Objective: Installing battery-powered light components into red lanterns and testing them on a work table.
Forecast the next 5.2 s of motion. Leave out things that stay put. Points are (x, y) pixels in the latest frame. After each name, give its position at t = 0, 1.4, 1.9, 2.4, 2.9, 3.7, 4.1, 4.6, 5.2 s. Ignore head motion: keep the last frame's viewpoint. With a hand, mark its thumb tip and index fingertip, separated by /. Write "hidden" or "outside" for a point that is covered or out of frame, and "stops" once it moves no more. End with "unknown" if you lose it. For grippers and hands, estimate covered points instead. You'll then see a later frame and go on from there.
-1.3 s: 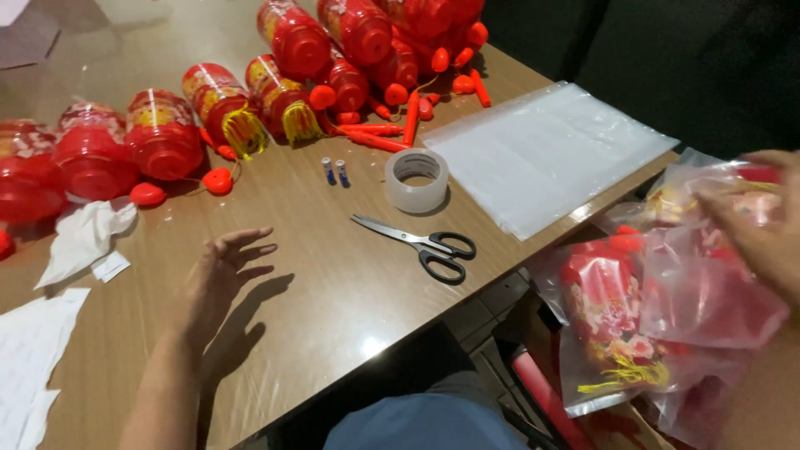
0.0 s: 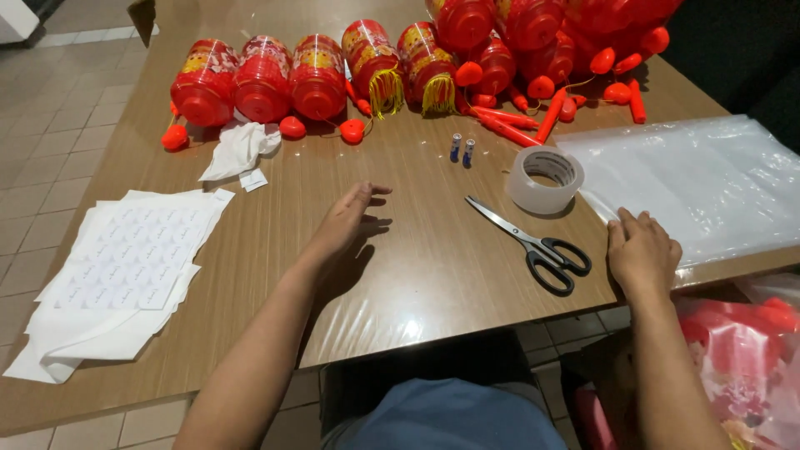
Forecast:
clear plastic bag: (688, 194) (381, 284) (356, 277) (371, 272) (367, 251) (395, 268) stops
red lantern with yellow tassel: (206, 82) (206, 82) (206, 82) (206, 82) (206, 82) (206, 82) (206, 82) (206, 82) (158, 80)
black-handled scissors: (535, 246) (535, 246) (535, 246) (535, 246) (523, 241) (553, 236) (565, 240) stops
left hand: (368, 184)/(390, 194) (347, 224)/(342, 199) (304, 209)/(291, 167) (333, 333)/(315, 275) (321, 302)/(307, 247) (350, 310)/(333, 258) (235, 162)/(232, 156) (200, 144)/(183, 129) (103, 97)/(119, 102)
right hand: (617, 222)/(622, 211) (383, 402)/(354, 376) (385, 321)/(381, 279) (414, 301)/(411, 268) (520, 254)/(510, 241) (538, 260)/(533, 237) (456, 285)/(451, 258) (442, 275)/(428, 265) (449, 272)/(437, 263)

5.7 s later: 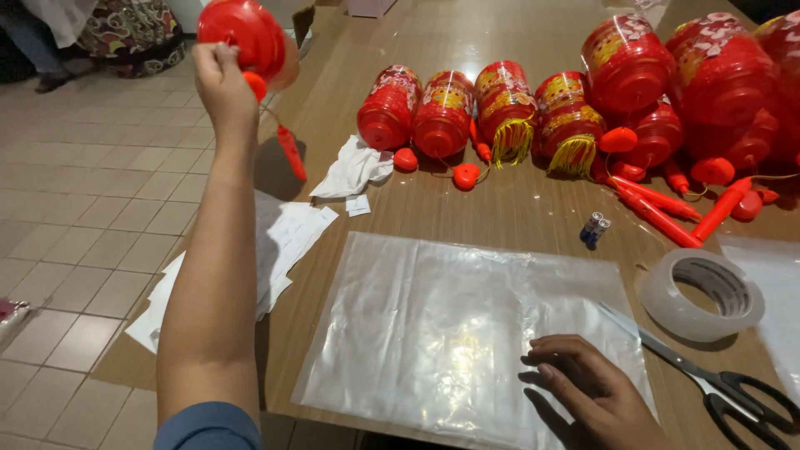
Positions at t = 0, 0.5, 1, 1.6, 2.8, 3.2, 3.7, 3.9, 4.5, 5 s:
red lantern with yellow tassel: (248, 40) (446, 98) (403, 209) (427, 229) (420, 219) stops
orange-red tube handle: (291, 153) (435, 263) (470, 297) (499, 334) (481, 307) (480, 304) (480, 301) (473, 303) (474, 297) (497, 278)
small orange-red handle cap on wire: (282, 131) (429, 209) (456, 258) (461, 287) (450, 282) (448, 281) (446, 281) (444, 281) stops
left hand: (216, 49)/(233, 57) (304, 89)/(336, 86) (340, 200)/(352, 204) (366, 253)/(356, 244) (453, 272)/(441, 287) (453, 271)/(438, 288) (452, 269)/(434, 290) (450, 268)/(431, 289) (450, 267)/(430, 289) (457, 287)/(455, 255)
right hand: (545, 368)/(535, 357) (486, 327)/(496, 273) (459, 296)/(457, 275) (496, 322)/(479, 316) (484, 307)/(489, 300) (482, 310)/(488, 292) (487, 306)/(488, 282) (480, 300)/(478, 287) (476, 294)/(475, 281) (490, 285)/(494, 258)

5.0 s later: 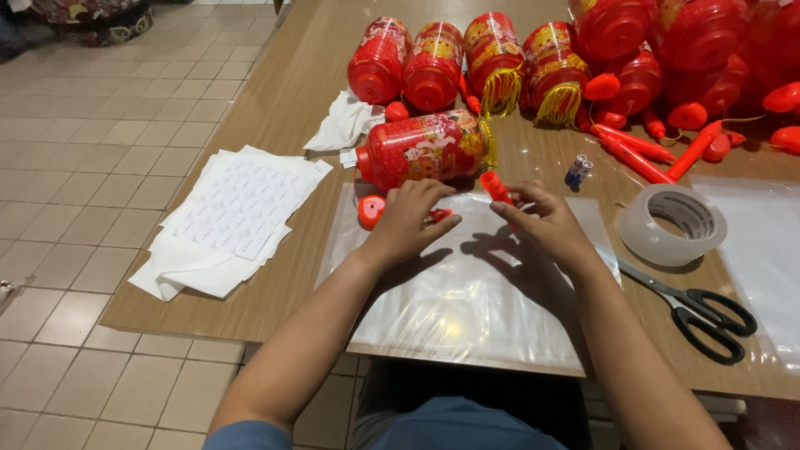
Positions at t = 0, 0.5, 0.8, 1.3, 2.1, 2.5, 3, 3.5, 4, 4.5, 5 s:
orange-red tube handle: (500, 196) (452, 217) (452, 221) (454, 223) (465, 237) (464, 235) (464, 236) (465, 236) (461, 220) (489, 196) (493, 214)
blue and silver battery: (575, 170) (578, 168) (579, 167) (579, 158) (484, 200) hidden hidden hidden hidden hidden hidden
blue and silver battery: (581, 175) (585, 172) (587, 171) (587, 163) (505, 200) (503, 200) (494, 192) (478, 207) (461, 197) (481, 177) (468, 202)
left hand: (458, 221)/(455, 192) (465, 208)/(470, 201) (467, 211)/(471, 207) (471, 217)/(474, 212) (479, 238)/(479, 224) (476, 235)/(475, 223) (477, 236)/(476, 225) (478, 236)/(476, 225) (471, 219)/(471, 203) (450, 210)/(453, 188) (446, 215)/(449, 196)
right hand: (490, 215)/(493, 191) (538, 172)/(548, 155) (558, 171)/(584, 149) (565, 163)/(576, 151) (482, 206)/(482, 177) (484, 208)/(481, 170) (485, 182)/(505, 166) (486, 182)/(499, 162) (487, 197)/(475, 180) (482, 220)/(468, 199) (486, 225)/(481, 210)

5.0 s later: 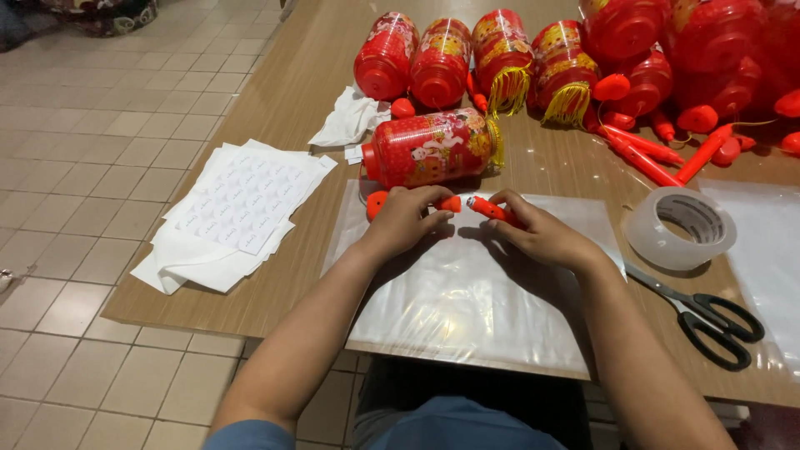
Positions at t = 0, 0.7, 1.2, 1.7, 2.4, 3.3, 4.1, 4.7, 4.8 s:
orange-red tube handle: (498, 214) (492, 219) (491, 218) (488, 217) (488, 219) (487, 230) (484, 224) (488, 222) (489, 218)
small orange-red handle cap on wire: (449, 204) (452, 215) (453, 215) (453, 214) (450, 217) stops
left hand: (450, 213)/(453, 195) (456, 222)/(457, 208) (456, 215)/(457, 214) (458, 203)/(453, 227) (456, 222)/(453, 229) (454, 234)/(453, 219) (450, 229)/(447, 217) stops
right hand: (490, 225)/(485, 210) (494, 230)/(483, 208) (494, 231)/(481, 207) (493, 229)/(480, 206) (493, 232)/(480, 211) (489, 245)/(486, 222) (493, 228)/(489, 226) (495, 239)/(494, 217) (496, 235)/(496, 216)

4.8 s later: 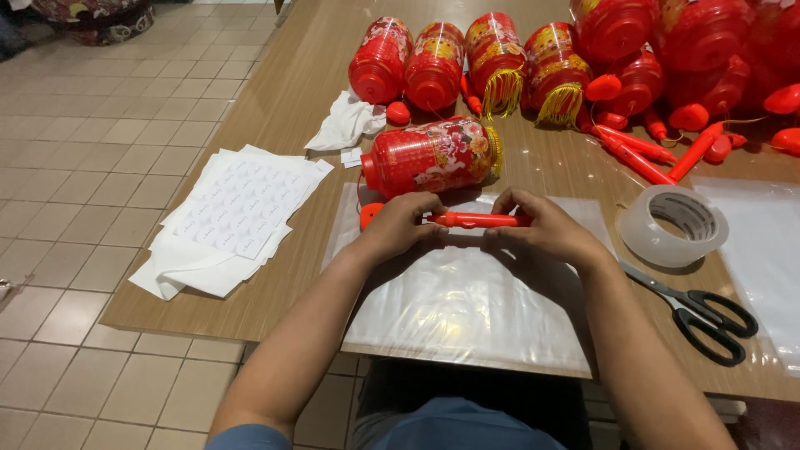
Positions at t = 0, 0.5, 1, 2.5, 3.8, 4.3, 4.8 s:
small orange-red handle cap on wire: (442, 219) (441, 216) (440, 218) (447, 220) (442, 193) (446, 195) (448, 195)
left hand: (444, 229)/(441, 216) (443, 229)/(440, 215) (443, 229)/(440, 216) (450, 229)/(445, 222) (447, 200)/(450, 204) (456, 203)/(456, 209) (459, 206)/(460, 210)
right hand: (492, 237)/(491, 218) (492, 225)/(490, 225) (491, 228)/(488, 217) (481, 232)/(477, 247) (466, 214)/(463, 229) (467, 214)/(468, 233) (470, 211)/(473, 232)

